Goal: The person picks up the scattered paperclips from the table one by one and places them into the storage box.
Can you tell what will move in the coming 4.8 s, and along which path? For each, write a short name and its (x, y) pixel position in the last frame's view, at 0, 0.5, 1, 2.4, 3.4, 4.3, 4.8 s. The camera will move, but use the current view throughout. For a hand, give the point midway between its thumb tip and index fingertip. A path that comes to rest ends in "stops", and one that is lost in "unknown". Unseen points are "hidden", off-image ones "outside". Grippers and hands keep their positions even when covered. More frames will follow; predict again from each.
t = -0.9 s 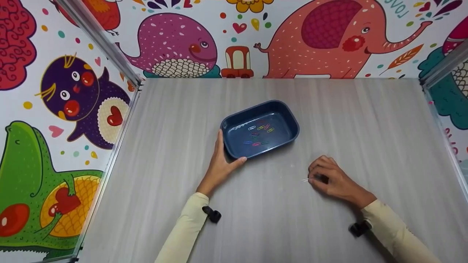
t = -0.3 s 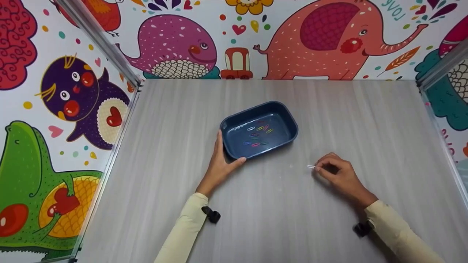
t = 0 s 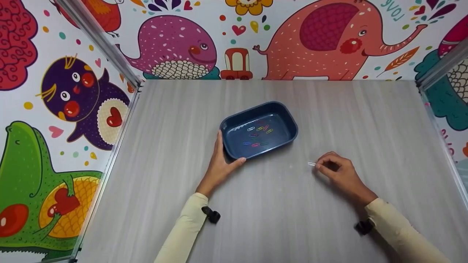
white paperclip: (312, 164) (311, 157) (309, 149) (294, 141) (285, 135) (279, 131) (271, 135)
right hand: (316, 170) (317, 163) (314, 155) (299, 146) (290, 139) (283, 135) (274, 138)

